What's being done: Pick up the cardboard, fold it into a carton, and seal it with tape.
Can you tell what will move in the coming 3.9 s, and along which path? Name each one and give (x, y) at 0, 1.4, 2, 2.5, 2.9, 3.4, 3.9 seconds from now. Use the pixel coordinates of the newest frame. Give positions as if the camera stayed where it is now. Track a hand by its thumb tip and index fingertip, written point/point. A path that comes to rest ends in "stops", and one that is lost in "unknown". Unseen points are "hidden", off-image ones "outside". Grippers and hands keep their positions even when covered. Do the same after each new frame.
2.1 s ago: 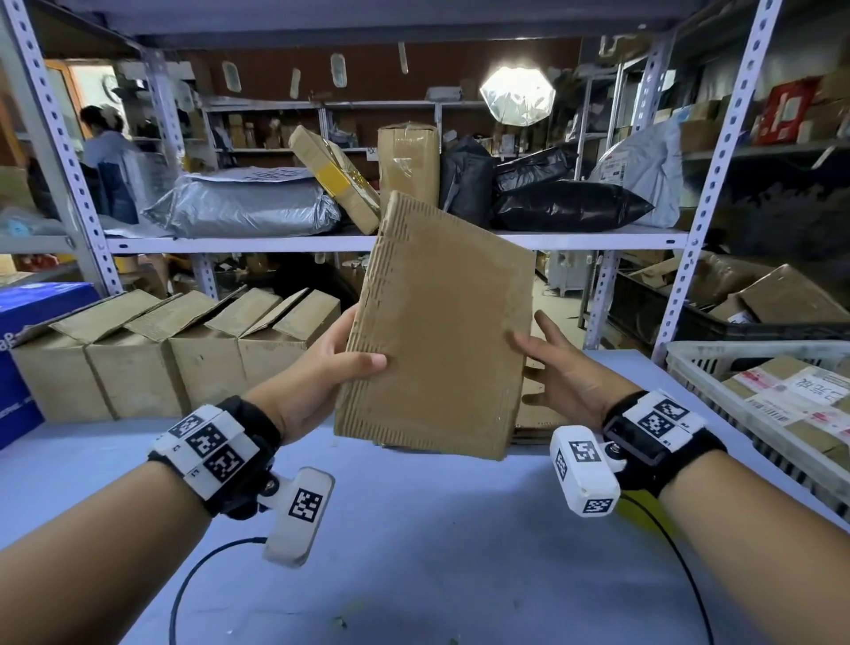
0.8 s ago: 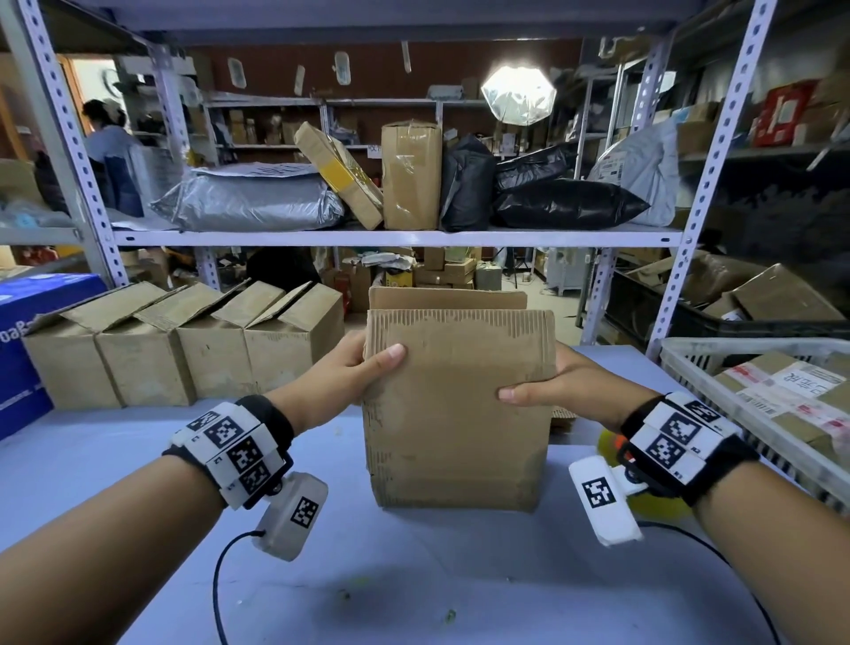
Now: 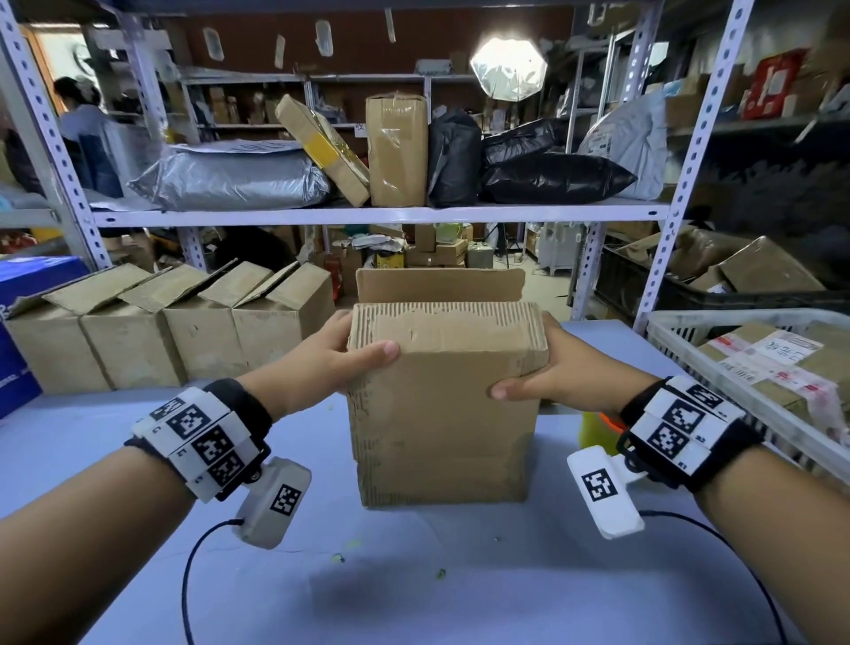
brown cardboard carton: (445, 396) (445, 435) (444, 440) (443, 440) (443, 445) (445, 439) (443, 448)
left hand: (399, 341)/(406, 314) (400, 362)/(400, 369) (400, 377)/(408, 360) (399, 374)/(386, 355) (458, 402)/(437, 342) (447, 422)/(445, 334) (459, 424)/(445, 348)
right hand: (488, 388)/(480, 311) (494, 375)/(480, 356) (484, 367)/(486, 347) (453, 372)/(458, 340) (453, 426)/(458, 335) (457, 433)/(448, 341) (456, 434)/(450, 336)

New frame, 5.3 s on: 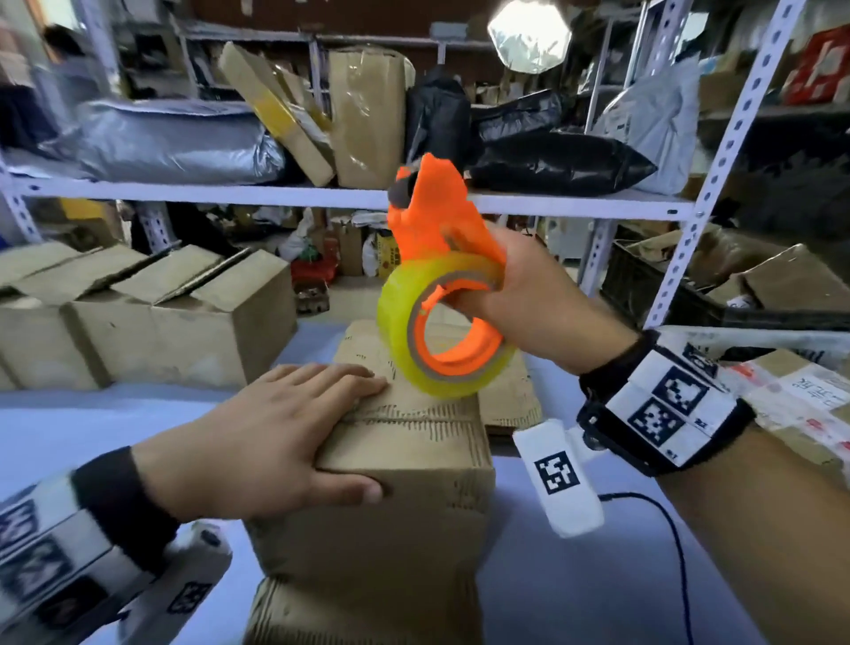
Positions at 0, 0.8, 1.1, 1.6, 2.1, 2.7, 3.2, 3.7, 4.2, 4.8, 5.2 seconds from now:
brown cardboard carton: (376, 503) (356, 507) (369, 524) stops
orange tape dispenser with tape roll: hidden (193, 344) (130, 396) hidden (76, 474) (244, 410) (291, 405) (308, 402) (310, 401) (259, 428) (273, 416)
left hand: (378, 495)/(390, 378) (376, 489)/(389, 376) (313, 300)/(347, 350) (334, 328)/(362, 346) (344, 334)/(373, 338) (384, 318)/(389, 323) (402, 294)/(413, 309) (410, 302)/(413, 315) (415, 298)/(409, 312) (374, 318)/(361, 324) (370, 291)/(359, 316)
right hand: (433, 296)/(428, 256) (449, 343)/(400, 283) (444, 341)/(398, 287) (450, 341)/(406, 289) (440, 344)/(398, 291) (461, 345)/(434, 273) (473, 343)/(451, 272) (475, 343)/(455, 270) (482, 344)/(456, 272) (476, 347)/(434, 280) (479, 344)/(439, 279)

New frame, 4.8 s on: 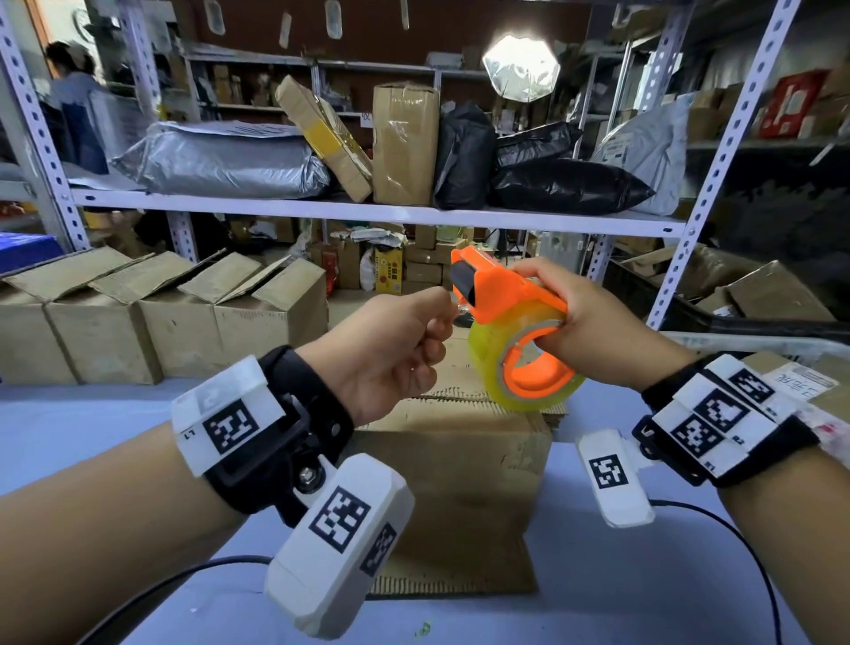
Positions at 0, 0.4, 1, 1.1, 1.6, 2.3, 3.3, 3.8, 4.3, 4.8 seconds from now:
brown cardboard carton: (452, 479) (452, 479) (452, 479) (452, 479) (452, 479) (452, 479) (452, 479) (452, 479) (433, 484) (436, 479)
orange tape dispenser with tape roll: (515, 330) (517, 328) (517, 328) (515, 330) (494, 320) (484, 347) (456, 356) (452, 360) stops
left hand: (454, 307)/(449, 310) (456, 284)/(449, 303) (460, 302)/(462, 302) (448, 306)/(435, 294) (393, 290)/(341, 264) (326, 345)/(331, 353) (315, 402)/(307, 406) (339, 412)/(321, 429) (415, 364)/(362, 324) (445, 441)/(419, 337)
right hand: (527, 334)/(495, 279) (529, 332)/(498, 278) (529, 334)/(499, 278) (528, 334)/(494, 279) (522, 314)/(473, 262) (504, 327)/(451, 290) (471, 330)/(416, 305) (459, 336)/(408, 308) (455, 340)/(407, 304) (460, 321)/(400, 309)

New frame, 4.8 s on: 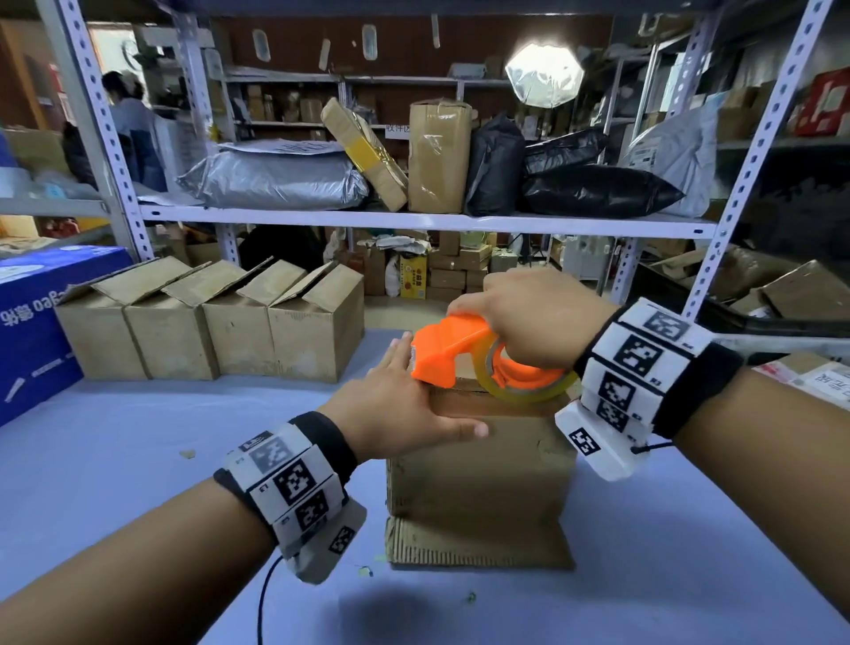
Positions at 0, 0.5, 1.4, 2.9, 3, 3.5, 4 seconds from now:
orange tape dispenser with tape roll: (487, 356) (508, 361) (639, 432) (706, 450) (695, 453) (608, 439) (655, 450)
left hand: (488, 425)/(460, 333) (488, 435)/(459, 344) (488, 432)/(436, 347) (559, 453)/(546, 355) stops
right hand: (499, 317)/(443, 307) (514, 313)/(457, 309) (650, 420)/(594, 368) (706, 444)/(666, 412) (697, 441)/(657, 412) (617, 431)/(606, 412) (651, 431)/(647, 418)

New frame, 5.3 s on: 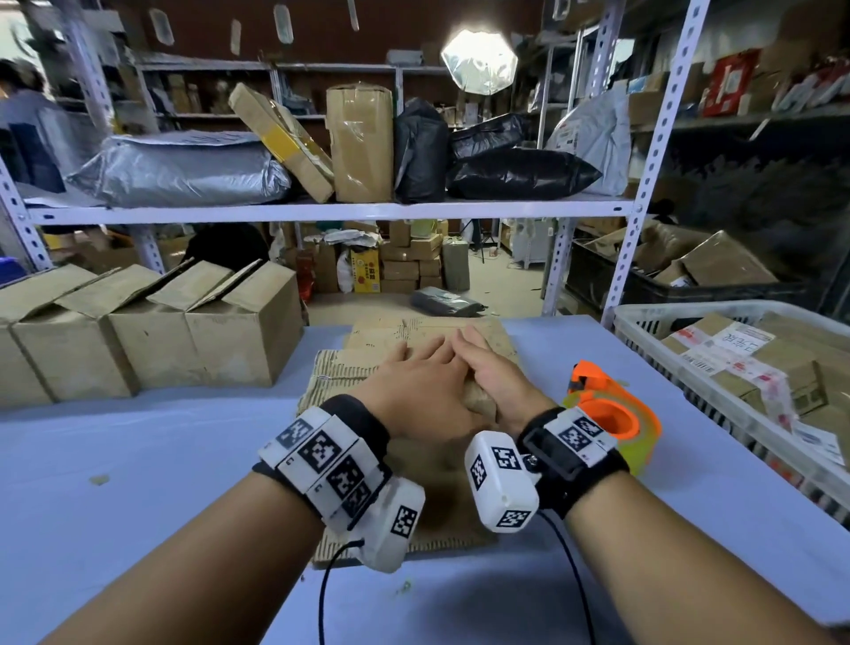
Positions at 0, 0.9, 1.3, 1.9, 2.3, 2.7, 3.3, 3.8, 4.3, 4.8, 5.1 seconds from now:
brown cardboard carton: (412, 448) (401, 449) (399, 450) (384, 340) (387, 422) (390, 432) (395, 436) (397, 449) (397, 451) (389, 447) (333, 260)
left hand: (488, 412)/(477, 339) (340, 359)/(327, 325) (337, 373)/(317, 346) (245, 299)/(258, 313) (299, 365)/(325, 376) (320, 380)/(311, 375) (330, 419)/(267, 313) (355, 405)/(346, 379) (388, 458)/(390, 365) (356, 451)/(383, 360) (280, 270)/(275, 219)
right hand: (449, 332)/(464, 326) (431, 362)/(464, 349) (448, 349)/(453, 357) (491, 284)/(511, 256) (498, 315)/(443, 349) (454, 358)/(449, 365) (462, 388)/(477, 315) (456, 378)/(437, 374) (406, 405)/(402, 360) (427, 356)/(406, 349) (449, 343)/(444, 333)

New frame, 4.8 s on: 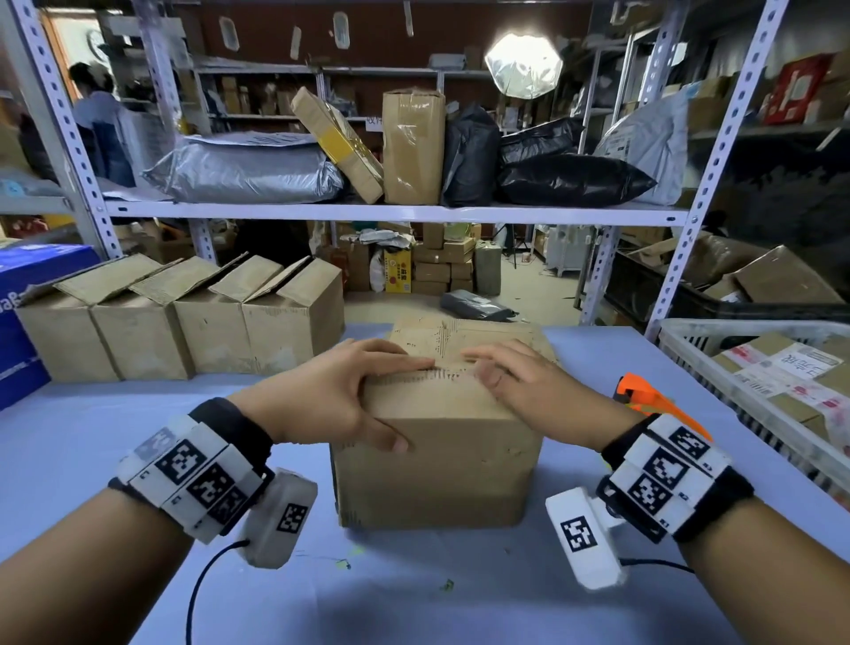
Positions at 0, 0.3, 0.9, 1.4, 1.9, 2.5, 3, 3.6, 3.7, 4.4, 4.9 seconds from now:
brown cardboard carton: (437, 446) (392, 260) (379, 269) (377, 331) (348, 315) stops
stack of flat cardboard blanks: (467, 338) (467, 338) (471, 337) (500, 332) (509, 328) (519, 331) (531, 334) (505, 356) (503, 356) (519, 411) (522, 398)
left hand: (407, 447)/(436, 360) (347, 267)/(341, 219) (378, 242)/(346, 220) (397, 307)/(362, 299) (383, 317)/(375, 283) (457, 345)/(439, 343) (462, 369)/(442, 361) (432, 391)/(422, 395) (433, 388)/(422, 394) (413, 420)/(401, 422) (425, 381)/(396, 387)
right hand: (482, 359)/(456, 351) (495, 347)/(489, 336) (379, 417)/(390, 401) (427, 416)/(413, 389) (440, 405)/(433, 363) (534, 381)/(552, 352) (554, 372)/(570, 353) (547, 382)/(564, 387) (551, 381)/(566, 386) (562, 419)/(580, 432) (586, 398)/(586, 393)

